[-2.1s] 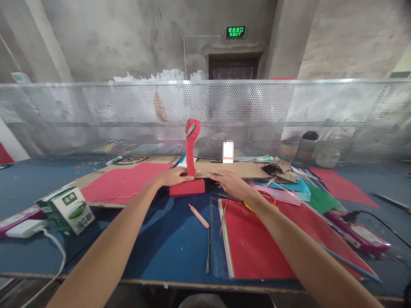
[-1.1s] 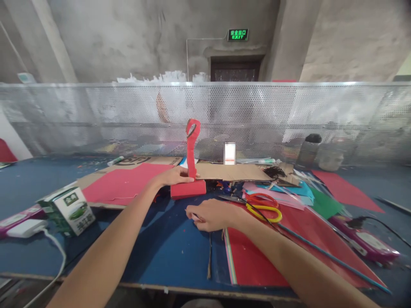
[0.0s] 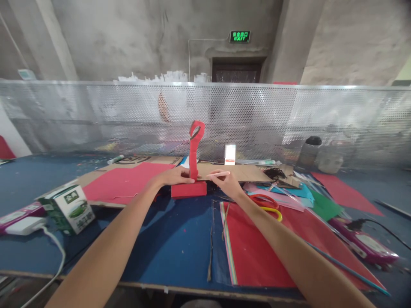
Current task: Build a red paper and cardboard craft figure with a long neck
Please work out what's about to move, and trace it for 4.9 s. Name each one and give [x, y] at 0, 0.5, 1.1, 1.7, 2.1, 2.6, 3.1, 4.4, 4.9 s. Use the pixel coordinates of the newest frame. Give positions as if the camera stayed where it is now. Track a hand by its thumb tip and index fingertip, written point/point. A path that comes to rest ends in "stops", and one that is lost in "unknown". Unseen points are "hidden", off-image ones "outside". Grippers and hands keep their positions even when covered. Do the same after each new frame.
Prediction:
red long-necked craft figure: [193, 169] [193, 169] [193, 169] [194, 170] [194, 171] [193, 170] [194, 172] [202, 173] [205, 173]
notched brown cardboard sheet: [236, 172] [236, 172] [236, 172] [236, 172] [236, 173] [237, 172] [229, 170] [240, 157] [240, 165]
pink pen: [218, 175] [218, 175] [218, 175] [220, 176] [218, 181] [226, 175] [233, 175] [241, 173] [238, 176]
right hand: [210, 176]/[209, 177] [211, 178]/[209, 181] [210, 178]/[209, 181] [215, 177]/[209, 174] [218, 182]/[209, 181] [219, 177]/[218, 173] [221, 174]/[227, 175] [232, 172]/[236, 171] [229, 178]/[235, 174]

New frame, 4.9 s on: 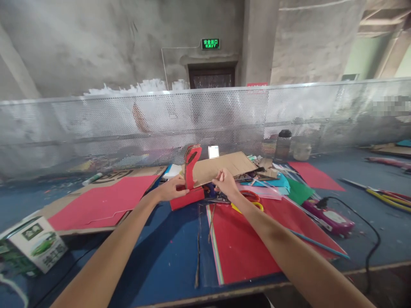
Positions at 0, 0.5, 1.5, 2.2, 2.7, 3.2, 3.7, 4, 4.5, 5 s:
red long-necked craft figure: [189, 180] [185, 179] [179, 183] [176, 192] stops
notched brown cardboard sheet: [222, 167] [221, 166] [226, 167] [229, 177] [228, 177] [229, 178] [231, 171] stops
pink pen: [222, 177] [213, 166] [205, 151] [215, 159] [214, 158] [202, 166] [194, 180] stops
left hand: [189, 191]/[194, 187] [187, 191]/[192, 188] [182, 193]/[191, 186] [183, 201]/[192, 186] [183, 200]/[191, 189] [183, 200]/[191, 188] [183, 200]/[191, 190] stops
right hand: [213, 181]/[218, 176] [206, 172]/[209, 169] [202, 158]/[207, 154] [208, 166]/[214, 163] [207, 167]/[211, 163] [197, 174]/[199, 182] [191, 189]/[191, 189] stops

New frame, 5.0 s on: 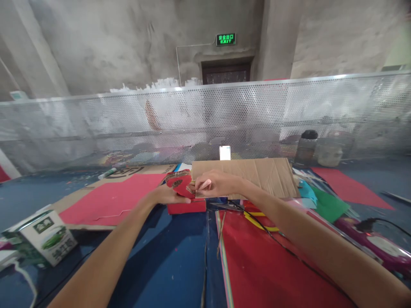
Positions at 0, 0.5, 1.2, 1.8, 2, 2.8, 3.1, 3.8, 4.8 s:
pink pen: [204, 185] [206, 183] [208, 182] [208, 181] [208, 181] [216, 184] [221, 192] stops
right hand: [202, 192]/[200, 194] [206, 190]/[203, 192] [207, 191]/[206, 190] [208, 191]/[209, 190] [208, 190]/[209, 190] [209, 190]/[205, 191] [212, 194]/[212, 194] stops

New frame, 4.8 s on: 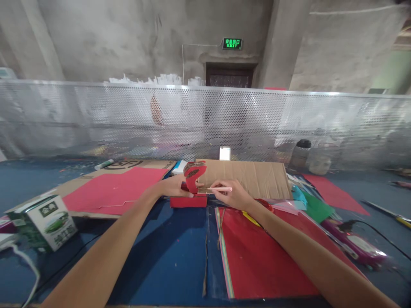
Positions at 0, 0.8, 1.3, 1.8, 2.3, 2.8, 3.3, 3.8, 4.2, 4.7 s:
red long-necked craft figure: [191, 186] [191, 185] [191, 185] [192, 185] [191, 186] [191, 186] [187, 171] [186, 170] [186, 169] [179, 169]
notched brown cardboard sheet: [244, 178] [244, 178] [244, 178] [244, 178] [240, 180] [242, 179] [252, 171] [244, 180] [250, 174] [247, 180]
pink pen: [220, 189] [220, 191] [220, 190] [220, 191] [241, 171] [259, 163] [282, 156] [273, 157] [279, 156] [270, 158]
left hand: [194, 198]/[202, 190] [194, 197]/[202, 189] [194, 197]/[202, 189] [194, 197]/[202, 189] [194, 197]/[202, 189] [194, 198]/[202, 189] [192, 182]/[195, 180] unknown
right hand: [214, 191]/[212, 192] [213, 193]/[211, 193] [213, 192]/[211, 193] [213, 194]/[211, 195] [237, 174]/[233, 169] [252, 165]/[254, 162] [271, 154]/[274, 154] [262, 157]/[265, 158] [268, 155]/[271, 156] [261, 160]/[262, 160]

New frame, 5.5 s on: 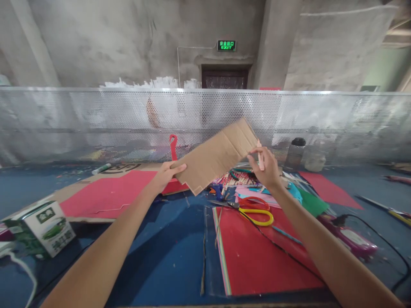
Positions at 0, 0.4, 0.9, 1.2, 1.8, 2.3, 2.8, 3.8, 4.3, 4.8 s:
notched brown cardboard sheet: [215, 157] [225, 150] [188, 146] [184, 146] [184, 146] [183, 144] [184, 145] [169, 142] [159, 139] [171, 142]
pink pen: [261, 157] [243, 169] [226, 183] [203, 212] stops
scissors with yellow and red handles: [248, 210] [248, 210] [248, 210] [248, 210] [248, 210] [248, 210] [246, 213] [225, 176] [223, 186] [224, 187]
left hand: [188, 167]/[188, 168] [200, 176]/[200, 176] [187, 167]/[188, 165] [186, 166]/[185, 163] [186, 166]/[185, 164] [186, 166]/[185, 163] [186, 166]/[186, 164] [178, 161]/[176, 158] [175, 157]/[173, 155] [183, 160]/[181, 158]
right hand: [249, 158]/[250, 156] [231, 167]/[230, 165] [220, 188]/[214, 184] [215, 203]/[202, 196] [239, 205]/[231, 202] [247, 195]/[242, 197] [253, 215]/[241, 207] [218, 176]/[219, 171] [214, 183]/[219, 189] [216, 182]/[218, 192]

